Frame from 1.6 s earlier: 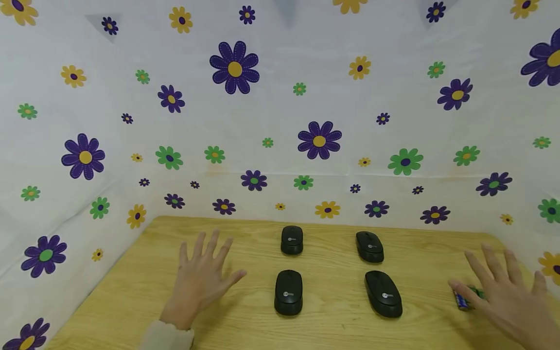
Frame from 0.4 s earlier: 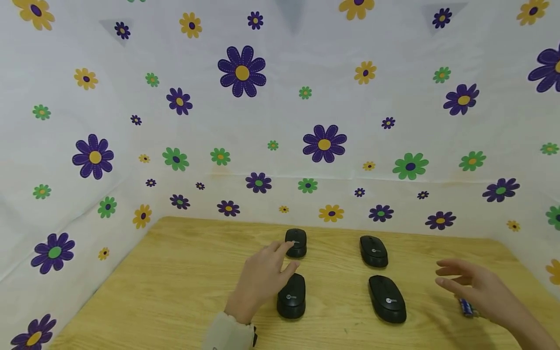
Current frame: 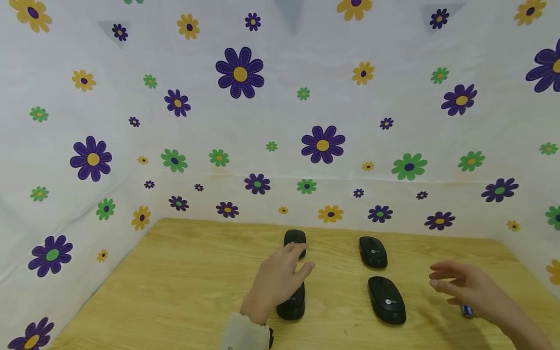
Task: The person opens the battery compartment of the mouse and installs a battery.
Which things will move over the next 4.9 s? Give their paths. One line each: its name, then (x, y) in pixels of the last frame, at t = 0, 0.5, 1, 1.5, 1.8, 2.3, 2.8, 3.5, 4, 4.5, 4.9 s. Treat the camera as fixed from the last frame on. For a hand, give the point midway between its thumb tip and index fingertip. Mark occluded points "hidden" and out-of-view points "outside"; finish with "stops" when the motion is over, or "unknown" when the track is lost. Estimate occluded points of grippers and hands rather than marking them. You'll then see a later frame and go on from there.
left hand: (312, 253) (331, 268) (347, 270) (357, 273) (360, 273) (365, 279) (368, 282) (376, 284) (381, 288) (379, 289) (376, 287)
right hand: (428, 269) (421, 274) (415, 276) (409, 277) (407, 277) (404, 279) (398, 282) (393, 282) stops

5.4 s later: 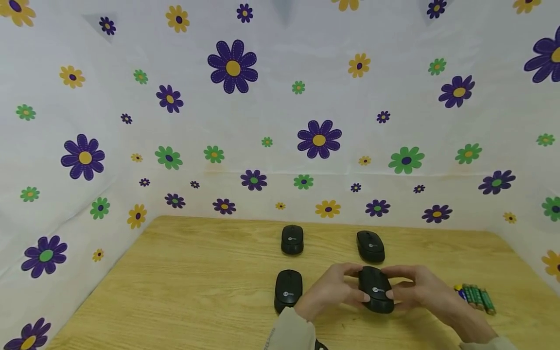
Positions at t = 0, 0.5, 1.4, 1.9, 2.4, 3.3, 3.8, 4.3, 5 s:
black wireless mouse: (376, 290) (364, 285) (340, 287) (333, 289) (334, 287) (332, 278) (332, 280) (334, 285) (336, 289)
left hand: (366, 281) (354, 276) (331, 276) (323, 279) (324, 277) (324, 276) (325, 271) (326, 269) (331, 274)
right hand: (382, 278) (372, 274) (349, 276) (342, 277) (343, 275) (341, 274) (341, 270) (340, 262) (336, 264)

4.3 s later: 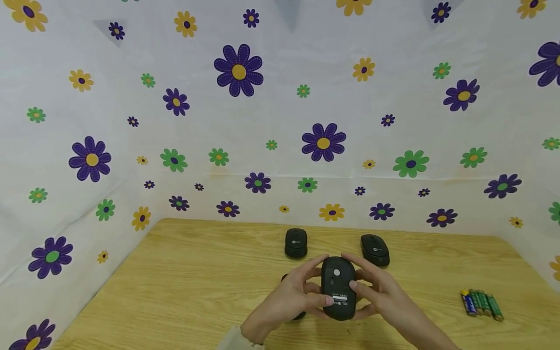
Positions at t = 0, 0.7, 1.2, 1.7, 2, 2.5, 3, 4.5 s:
black battery cover: hidden hidden (348, 267) (347, 266) (347, 265) (351, 257) (367, 247) (399, 268)
right hand: (344, 265) (341, 267) (341, 268) (341, 268) (341, 266) (348, 252) (366, 241) (401, 262)

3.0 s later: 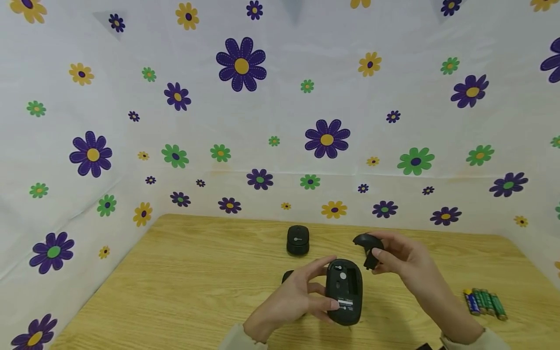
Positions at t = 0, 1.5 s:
black battery cover: (370, 246) (402, 267)
right hand: (369, 240) (404, 261)

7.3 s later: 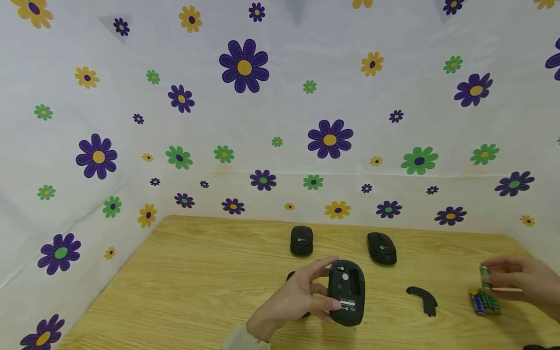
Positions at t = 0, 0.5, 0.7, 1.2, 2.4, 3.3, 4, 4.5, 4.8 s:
green AA battery: hidden (461, 268) (451, 265) (435, 262) (385, 267) (363, 269) (355, 273) stops

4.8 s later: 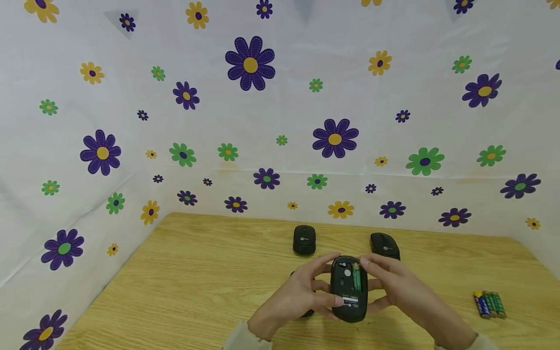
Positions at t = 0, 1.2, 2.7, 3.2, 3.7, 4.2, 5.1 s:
black wireless mouse: (349, 290) (351, 292) (356, 294) (372, 289) (385, 288) (395, 288) (404, 301)
green AA battery: (357, 277) (359, 281) (364, 284) (379, 280) (392, 278) (400, 278) (408, 292)
left hand: (342, 273) (344, 275) (349, 278) (362, 273) (374, 273) (381, 277) (393, 291)
right hand: (355, 258) (349, 262) (355, 268) (371, 264) (394, 267) (401, 272) (411, 288)

